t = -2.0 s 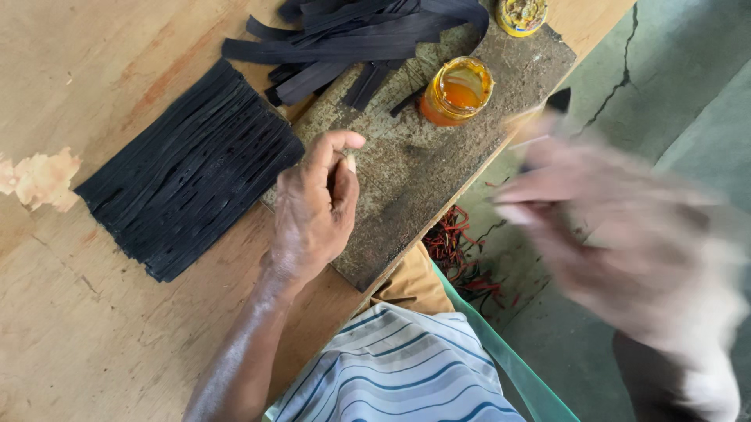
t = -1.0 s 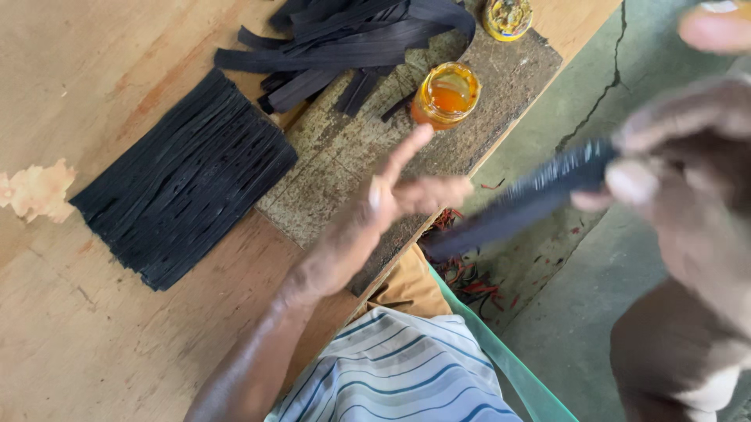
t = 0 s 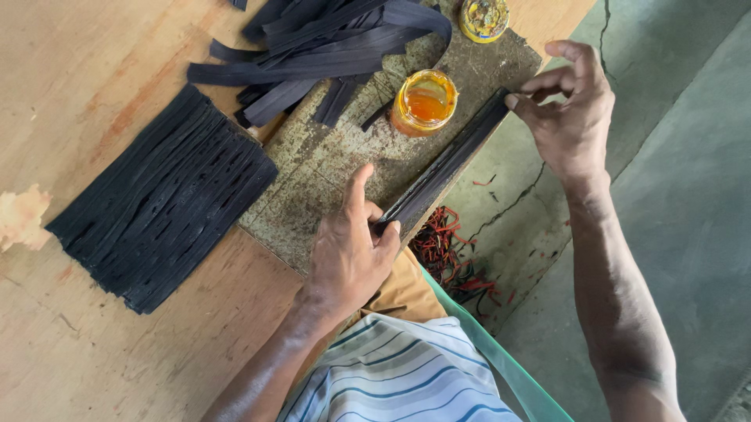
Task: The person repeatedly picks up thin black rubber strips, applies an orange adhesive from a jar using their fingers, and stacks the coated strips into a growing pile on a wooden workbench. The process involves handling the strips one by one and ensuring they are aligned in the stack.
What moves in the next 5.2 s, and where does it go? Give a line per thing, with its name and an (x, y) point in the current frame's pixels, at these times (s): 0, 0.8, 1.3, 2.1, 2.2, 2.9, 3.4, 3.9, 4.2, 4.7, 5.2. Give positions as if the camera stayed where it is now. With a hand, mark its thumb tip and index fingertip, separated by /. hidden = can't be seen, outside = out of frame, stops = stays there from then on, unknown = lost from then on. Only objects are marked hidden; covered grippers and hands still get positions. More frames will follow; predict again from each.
left hand: (398, 227)/(367, 161) (394, 227)/(367, 166) (398, 226)/(373, 162) (398, 230)/(368, 167) (401, 231)/(368, 163) (398, 238)/(365, 169) (394, 236)/(358, 169) (396, 237)/(361, 170) (399, 239)/(363, 177) (400, 241)/(357, 176) (399, 224)/(359, 154)
right hand: (511, 98)/(552, 55) (537, 118)/(552, 73) (535, 120)/(548, 70) (499, 126)/(547, 65) (489, 138)/(542, 63) (480, 131)/(541, 55) (487, 132)/(551, 49) (468, 166)/(538, 53) (471, 164)/(538, 53) (469, 164)/(535, 58) (519, 114)/(562, 38)

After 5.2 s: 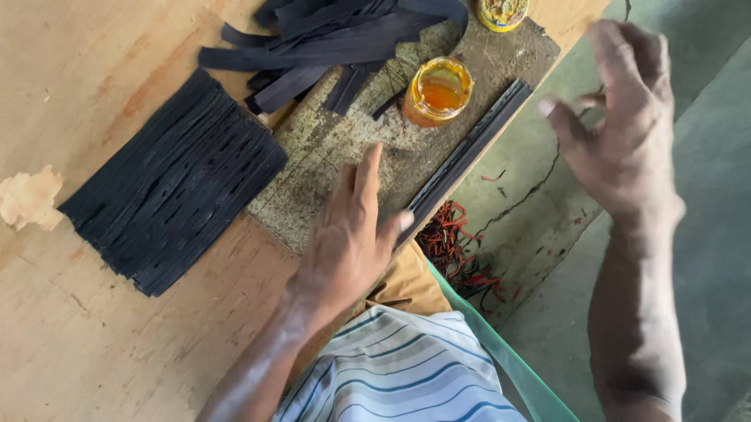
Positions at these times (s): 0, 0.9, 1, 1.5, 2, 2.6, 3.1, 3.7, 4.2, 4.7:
left hand: (409, 216)/(371, 144) (413, 177)/(386, 115) (413, 175)/(388, 115) (413, 178)/(395, 115) (414, 177)/(400, 115) (416, 178)/(402, 118) (416, 179)/(402, 117) (416, 178)/(400, 117) stops
right hand: (536, 106)/(585, 27) (482, 143)/(449, 83) (481, 145)/(454, 87) (580, 160)/(665, 55) (499, 185)/(535, 88) (490, 217)/(498, 169) (488, 188)/(537, 89) (453, 235)/(473, 164) (444, 255)/(427, 202) (460, 269)/(424, 226)

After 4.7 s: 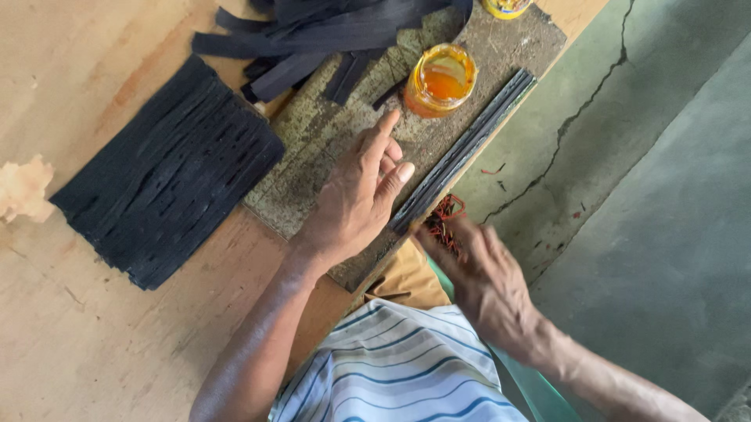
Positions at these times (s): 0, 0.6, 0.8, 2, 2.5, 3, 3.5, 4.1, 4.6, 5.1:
thin black strip: (464, 150) (464, 150) (464, 150) (464, 150) (460, 155) (511, 185) (368, 195) (129, 180) (126, 154) (131, 154)
left hand: (412, 170)/(395, 109) (412, 168)/(395, 108) (413, 167)/(396, 106) (411, 161)/(397, 107) (407, 159)/(393, 107) (421, 187)/(430, 126) (296, 264)/(294, 192) (78, 247)/(21, 208) (85, 224)/(24, 205) (96, 219)/(28, 201)
right hand: (461, 265)/(424, 221) (451, 267)/(414, 229) (455, 259)/(410, 230) (464, 250)/(443, 233) (524, 79)/(571, 5) (564, 186)/(574, 153) (450, 147)/(464, 10) (188, 95)/outside (186, 59)/outside (200, 68)/outside

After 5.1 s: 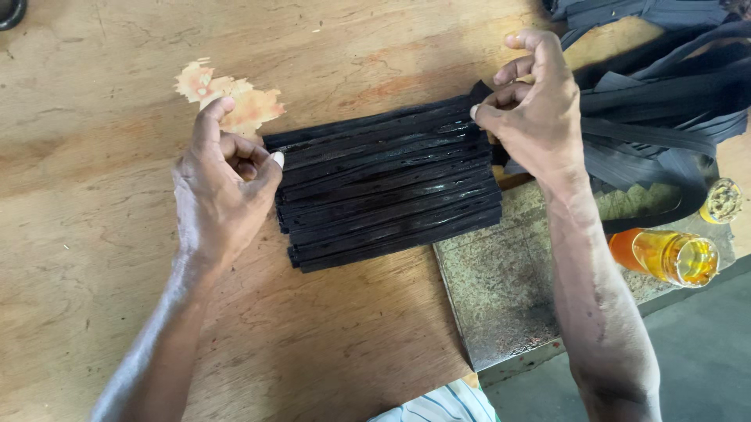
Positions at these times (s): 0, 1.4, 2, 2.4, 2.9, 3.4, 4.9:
thin black strip: (379, 136) (435, 183) hidden hidden hidden hidden hidden
thin black strip: hidden (573, 317) (676, 374) (644, 322) (618, 306) (627, 312) (615, 302)
left hand: (272, 156)/(229, 100) (561, 336)/(590, 291) (684, 417)/(682, 393) (615, 367)/(617, 328) (577, 337)/(581, 305) (580, 339)/(588, 305) (559, 335)/(562, 306)
right hand: (477, 107)/(512, 41) (579, 359)/(628, 294) outside (723, 308)/outside (688, 292)/(747, 286) (705, 315)/outside (655, 301)/outside

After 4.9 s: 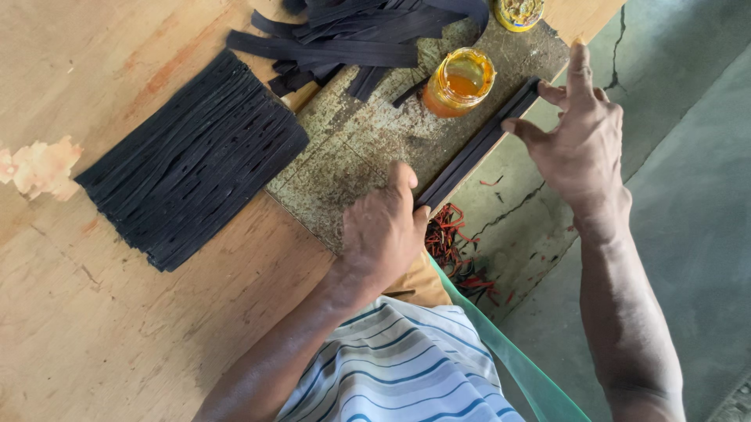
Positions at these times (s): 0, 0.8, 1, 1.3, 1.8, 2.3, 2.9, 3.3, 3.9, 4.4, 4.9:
left hand: (427, 209)/(408, 182) (434, 202)/(424, 133) (438, 201)/(426, 132) (435, 201)/(422, 134) (435, 203)/(426, 131) (432, 203)/(434, 129) (423, 204)/(431, 134) (421, 206)/(433, 134) (419, 207)/(430, 136) (411, 201)/(433, 148) (407, 196)/(411, 184)
right hand: (513, 122)/(589, 46) (487, 150)/(469, 87) (479, 142)/(469, 97) (504, 134)/(484, 75) (654, 121)/(731, 48) (527, 188)/(554, 95) (507, 208)/(519, 144) (506, 189)/(550, 95) (469, 234)/(483, 165) (460, 262)/(437, 216) (466, 254)/(446, 212)

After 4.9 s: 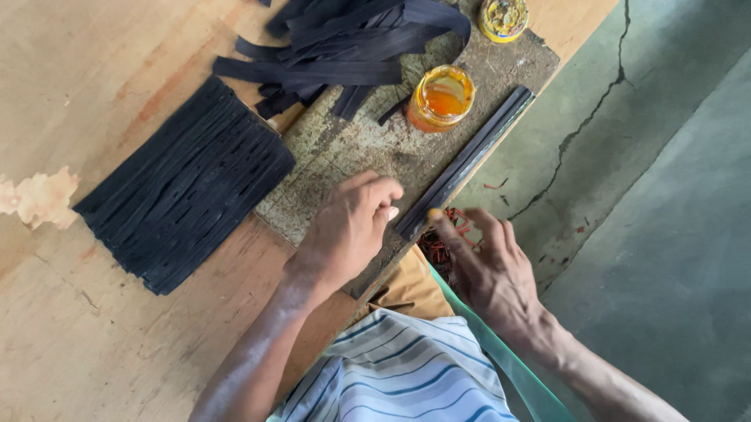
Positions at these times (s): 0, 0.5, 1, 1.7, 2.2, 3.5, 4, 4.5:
thin black strip: (464, 162) (464, 162) (464, 162) (471, 161) (454, 188) (462, 157) stops
left hand: (393, 210)/(397, 198) (412, 212)/(407, 206) (403, 204)/(404, 193) (350, 184)/(348, 150) (353, 184)/(360, 131) (414, 218)/(379, 150) (411, 218)/(379, 154) (416, 220)/(384, 155)
right hand: (458, 263)/(433, 224) (490, 229)/(458, 195) (490, 223)/(456, 195) (423, 230)/(385, 178) (483, 208)/(485, 183) (569, 82)/(606, 45) (546, 136)/(565, 66) (548, 138)/(564, 77)

